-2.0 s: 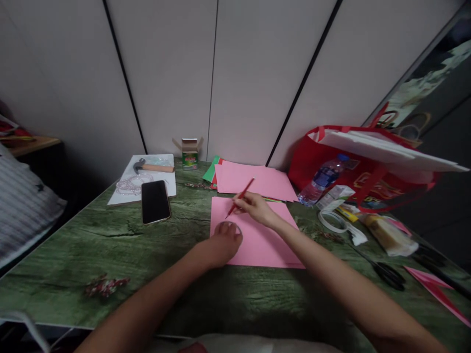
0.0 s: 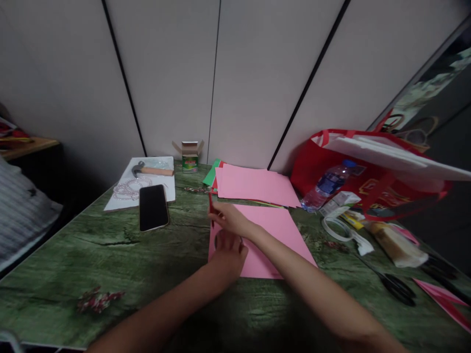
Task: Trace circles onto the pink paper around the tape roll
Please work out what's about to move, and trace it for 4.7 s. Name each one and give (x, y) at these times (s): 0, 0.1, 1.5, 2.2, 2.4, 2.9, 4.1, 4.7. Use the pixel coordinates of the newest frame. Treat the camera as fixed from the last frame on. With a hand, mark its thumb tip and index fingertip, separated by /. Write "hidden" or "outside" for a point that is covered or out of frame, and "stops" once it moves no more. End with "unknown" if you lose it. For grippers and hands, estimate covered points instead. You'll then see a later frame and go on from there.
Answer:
thin tape roll: (228, 241) (231, 242) (200, 216) (216, 220) (225, 224) (231, 229) (230, 218) (230, 218)
red pencil: (211, 209) (249, 200) hidden (252, 203) (253, 207) (252, 210) (247, 210) (246, 211)
pink paper sheet: (261, 240) (261, 240) hidden (257, 185) stops
left hand: (237, 254)/(240, 246) (236, 249)/(241, 242) (188, 213)/(196, 210) (212, 213)/(213, 208) (225, 239)/(225, 212) (231, 243)/(233, 220) (234, 236)/(236, 231) (237, 242)/(237, 236)
right hand: (209, 216)/(210, 217) (239, 206)/(236, 207) unknown

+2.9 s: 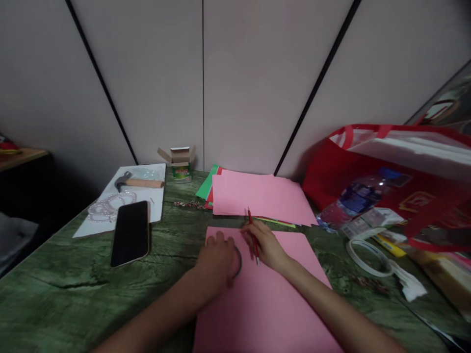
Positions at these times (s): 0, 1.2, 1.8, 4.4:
thin tape roll: (227, 262) (225, 248) stops
red pencil: (253, 236) (247, 237) (245, 239) (295, 239)
left hand: (225, 284)/(229, 249) (229, 276)/(233, 267) (233, 285)/(233, 274) (233, 282)/(243, 266)
right hand: (246, 236)/(241, 234) (235, 237)/(231, 232) (233, 236)/(231, 236) (253, 231)/(243, 229)

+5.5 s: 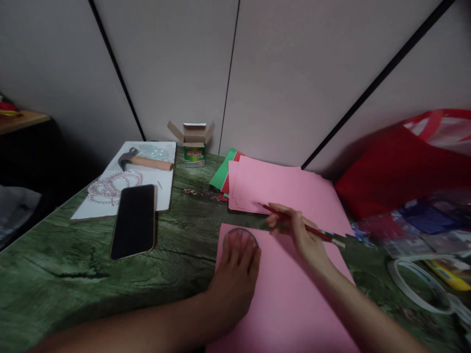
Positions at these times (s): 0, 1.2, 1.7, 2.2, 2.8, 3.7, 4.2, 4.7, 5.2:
red pencil: (302, 225) (219, 214) (234, 199) (261, 201) (285, 217) (306, 290) (282, 346) (242, 325) (258, 336)
left hand: (252, 273)/(258, 251) (266, 290)/(259, 249) (265, 290)/(257, 250) (259, 280)/(258, 248) (248, 261)/(256, 252) (243, 255)/(255, 254) (239, 250)/(255, 256) (237, 254)/(259, 254) (238, 255)/(258, 254)
right hand: (293, 212)/(271, 208) (218, 228)/(215, 227) (229, 213)/(228, 211) (251, 211)/(256, 215) (271, 223)/(271, 222) (277, 270)/(279, 272) (251, 318)/(242, 305) (233, 295)/(227, 287) (247, 306)/(239, 306)

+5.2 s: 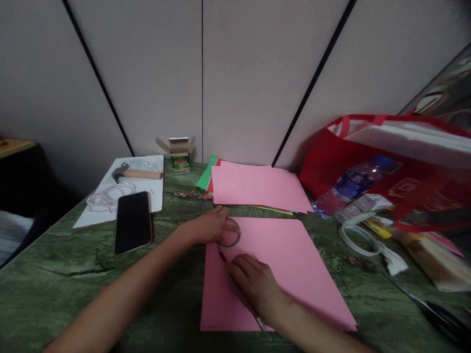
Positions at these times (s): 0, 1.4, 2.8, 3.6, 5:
thin tape roll: (228, 232) (223, 236) (256, 233) stops
red pencil: (241, 290) (324, 275) (281, 237) (280, 236) (253, 198)
left hand: (223, 238)/(240, 235) (223, 253)/(232, 215) (259, 262)/(269, 252) (259, 260)/(267, 250) (264, 255)/(268, 238)
right hand: (232, 271)/(226, 273) (309, 273)/(307, 253) (268, 249)/(265, 229) (268, 252)/(266, 228) (241, 204)/(244, 212)

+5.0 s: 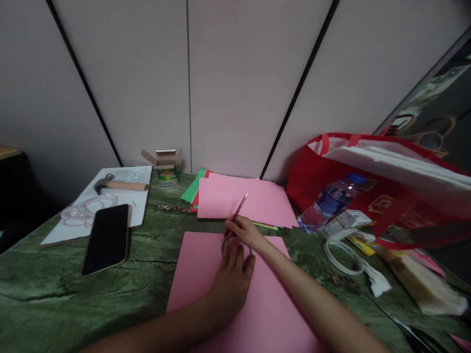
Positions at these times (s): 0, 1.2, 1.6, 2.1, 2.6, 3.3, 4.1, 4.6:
red pencil: (236, 214) (227, 212) (244, 211) (266, 220) (272, 232) (272, 295) (223, 292) (257, 320)
left hand: (247, 276)/(251, 257) (244, 272)/(251, 258) (240, 266)/(250, 257) (236, 267)/(252, 256) (242, 264)/(243, 261) (233, 255)/(240, 262) (233, 254)/(245, 259) (233, 253)/(245, 260)
right hand: (224, 221)/(227, 228) (221, 222)/(225, 229) (234, 216)/(240, 226) (254, 226)/(253, 234) (260, 232)/(255, 238) (254, 291)/(246, 288) (231, 281)/(220, 269) (248, 306)/(241, 302)

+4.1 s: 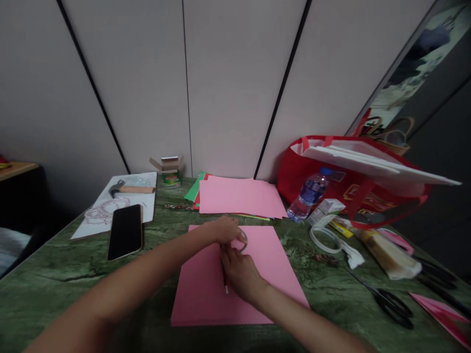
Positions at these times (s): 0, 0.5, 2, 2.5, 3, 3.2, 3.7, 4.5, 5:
thin tape roll: (236, 240) (237, 239) (261, 236) (266, 239) (265, 236) (264, 234) (264, 236) stops
red pencil: (224, 270) (252, 286) (301, 273) (299, 272) (287, 242) (289, 235) (270, 205) (256, 210) (246, 212)
left hand: (231, 240)/(241, 244) (231, 239)/(242, 245) (255, 249)/(258, 249) (262, 254)/(267, 253) (265, 252)/(267, 249) (265, 251)/(266, 250) (265, 254)/(266, 252) (274, 262)/(271, 249) (278, 268)/(270, 250)
right hand: (230, 261)/(220, 252) (244, 277)/(239, 275) (294, 267)/(285, 260) (293, 267)/(283, 260) (275, 247)/(275, 237) (278, 237)/(276, 229) (266, 205)/(258, 208) (250, 213)/(251, 221) (243, 219)/(246, 225)

